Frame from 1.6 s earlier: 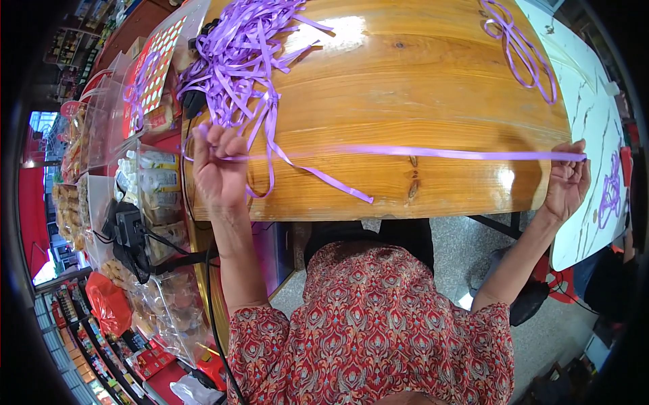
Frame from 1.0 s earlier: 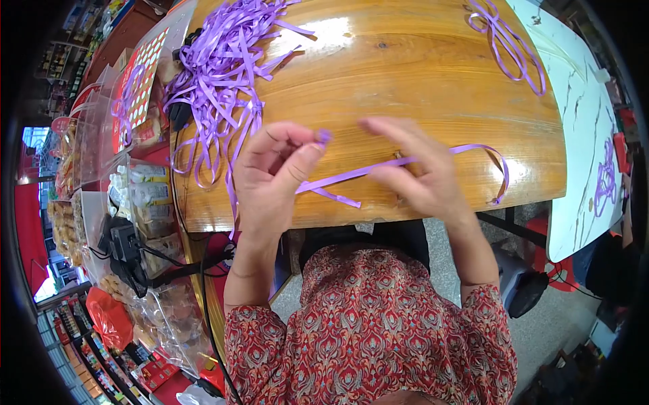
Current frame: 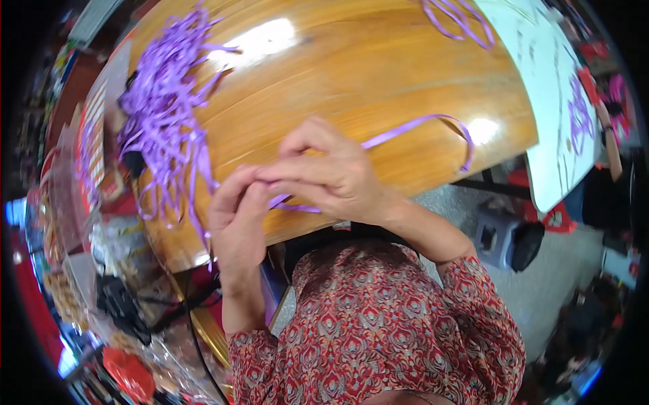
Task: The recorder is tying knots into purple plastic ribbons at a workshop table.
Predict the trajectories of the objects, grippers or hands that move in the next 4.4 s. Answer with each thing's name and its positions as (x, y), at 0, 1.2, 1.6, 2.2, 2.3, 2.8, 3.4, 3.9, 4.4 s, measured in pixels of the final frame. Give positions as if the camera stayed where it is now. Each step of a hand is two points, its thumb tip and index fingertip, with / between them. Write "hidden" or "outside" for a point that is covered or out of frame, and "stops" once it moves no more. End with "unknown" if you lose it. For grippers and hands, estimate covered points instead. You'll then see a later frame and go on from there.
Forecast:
purple ribbon with end clasps: (377, 140) (407, 132) (382, 144) (372, 148) (371, 149) (373, 147) (365, 145) (341, 184) (346, 173)
left hand: (257, 188)/(257, 169) (323, 178)/(316, 153) (391, 203)/(386, 168) (373, 205)/(366, 181) (371, 207)/(364, 183) (339, 201)/(341, 168) (326, 196)/(330, 183) (328, 194)/(327, 174) (309, 189)/(316, 168)
right hand: (279, 188)/(265, 170) (451, 183)/(453, 172) (409, 183)/(410, 142) (382, 197)/(377, 157) (380, 199)/(375, 163) (381, 202)/(378, 175) (360, 180)/(353, 162) (346, 192)/(343, 165) (344, 215)/(341, 191)

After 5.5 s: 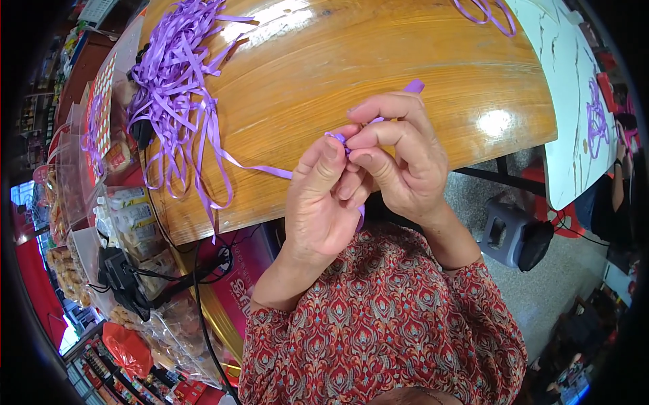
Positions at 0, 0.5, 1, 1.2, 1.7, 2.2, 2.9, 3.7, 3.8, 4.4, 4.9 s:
purple ribbon with end clasps: (350, 140) (346, 139) (339, 141) (354, 128) (366, 146) (340, 147) (322, 142) (314, 142) (315, 141) (320, 140) (323, 139)
left hand: (320, 141)/(352, 130) (313, 141)/(341, 126) (263, 137)/(270, 117) (155, 143)/(173, 118) (292, 132)/(300, 121) (317, 160)/(326, 154) (324, 167)/(323, 155) (339, 180)/(330, 162) (340, 182)/(332, 164) (353, 197)/(344, 177) (359, 199)/(351, 183)
right hand: (353, 151)/(360, 140) (348, 162)/(354, 141) (404, 145)/(404, 126) (519, 127)/(501, 105) (443, 105)/(445, 101) (354, 158)/(352, 136) (355, 166)/(354, 147) (351, 173)/(354, 156) (351, 177)/(354, 158) (369, 186)/(364, 174) (369, 195)/(365, 178)

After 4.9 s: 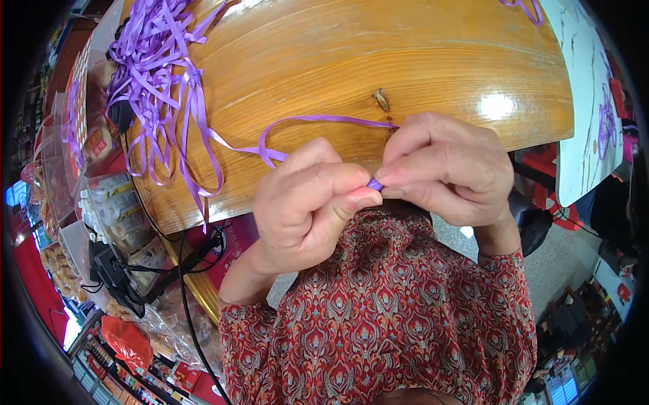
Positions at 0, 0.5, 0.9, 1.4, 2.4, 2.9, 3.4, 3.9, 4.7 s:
purple ribbon with end clasps: (335, 119) (334, 119) (338, 119) (352, 118) (341, 116) (367, 115) (351, 116) (463, 56) outside
left hand: (377, 196)/(369, 176) (362, 180)/(357, 163) (377, 190)/(367, 172) (383, 164)/(379, 143) (375, 159)/(381, 139) (398, 188)/(395, 177) (406, 177)/(401, 147) (332, 137)/(313, 95) (343, 219)/(337, 210)
right hand: (390, 191)/(389, 173) (382, 189)/(372, 148) (385, 192)/(388, 163) (403, 195)/(403, 108) (399, 156)/(397, 139) (403, 178)/(408, 177) (420, 148)/(411, 174) unknown

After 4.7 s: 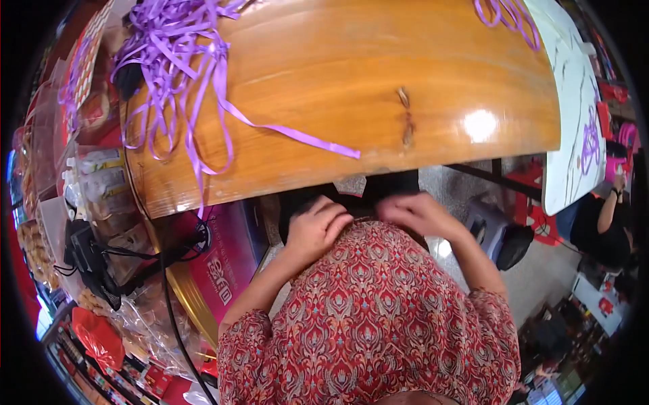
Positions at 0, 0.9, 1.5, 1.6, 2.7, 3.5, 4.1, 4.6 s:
purple ribbon: hidden hidden hidden hidden (238, 71) (309, 142) (299, 76) (325, 82)
left hand: (344, 220)/(339, 211) (287, 242)/(281, 230) (308, 208)/(302, 196) (308, 207)/(302, 194) (322, 245)/(312, 245) (283, 113)/(288, 101) (390, 77)/(388, 47) (410, 82)/(411, 51)
right hand: (390, 214)/(385, 212) (346, 168)/(346, 163) (355, 189)/(354, 180) (357, 190)/(357, 181) (223, 47)/(236, 38) (370, 112)/(342, 74) (408, 88)/(401, 70) (425, 91)/(423, 76)

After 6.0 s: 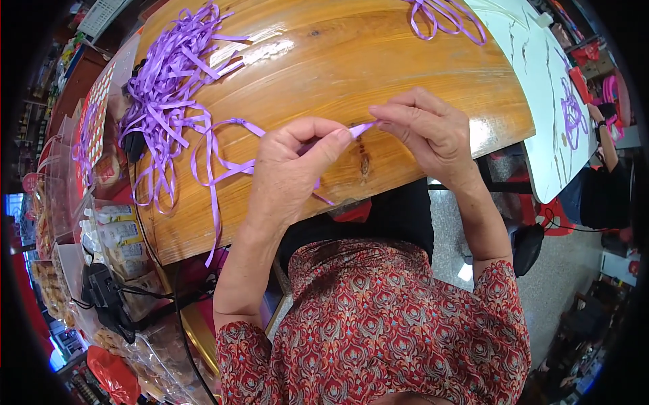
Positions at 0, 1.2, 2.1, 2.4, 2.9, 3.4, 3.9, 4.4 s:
purple ribbon: (304, 148) (318, 154) (269, 146) (314, 152) (314, 154) (315, 158) (315, 156) (322, 162)
left hand: (344, 133)/(349, 134) (350, 146)/(344, 136) (335, 146)/(338, 143) (343, 148)/(342, 144) (341, 148)/(337, 145) (338, 152)/(334, 141) (332, 152)/(331, 141) (353, 157)/(349, 146)
right hand: (383, 128)/(375, 111) (362, 142)/(351, 124) (365, 160)/(344, 135) (363, 143)/(356, 121) (356, 144)/(355, 139) (350, 138)/(346, 140) (356, 159)/(355, 143) (366, 152)/(365, 144)

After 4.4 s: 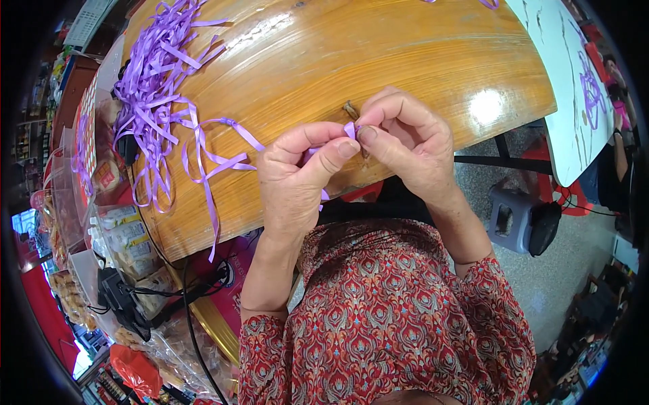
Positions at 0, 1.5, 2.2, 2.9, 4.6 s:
purple ribbon: (312, 152) (296, 161) (295, 158) (274, 175) (328, 117)
left hand: (347, 144)/(342, 131) (329, 150)/(327, 142) (323, 151)/(321, 143) (303, 173)/(299, 164) (318, 115)/(315, 104)
right hand: (364, 136)/(362, 127) (383, 145)/(378, 129) (380, 156)/(376, 128) (373, 162)/(364, 122) (427, 126)/(421, 110)

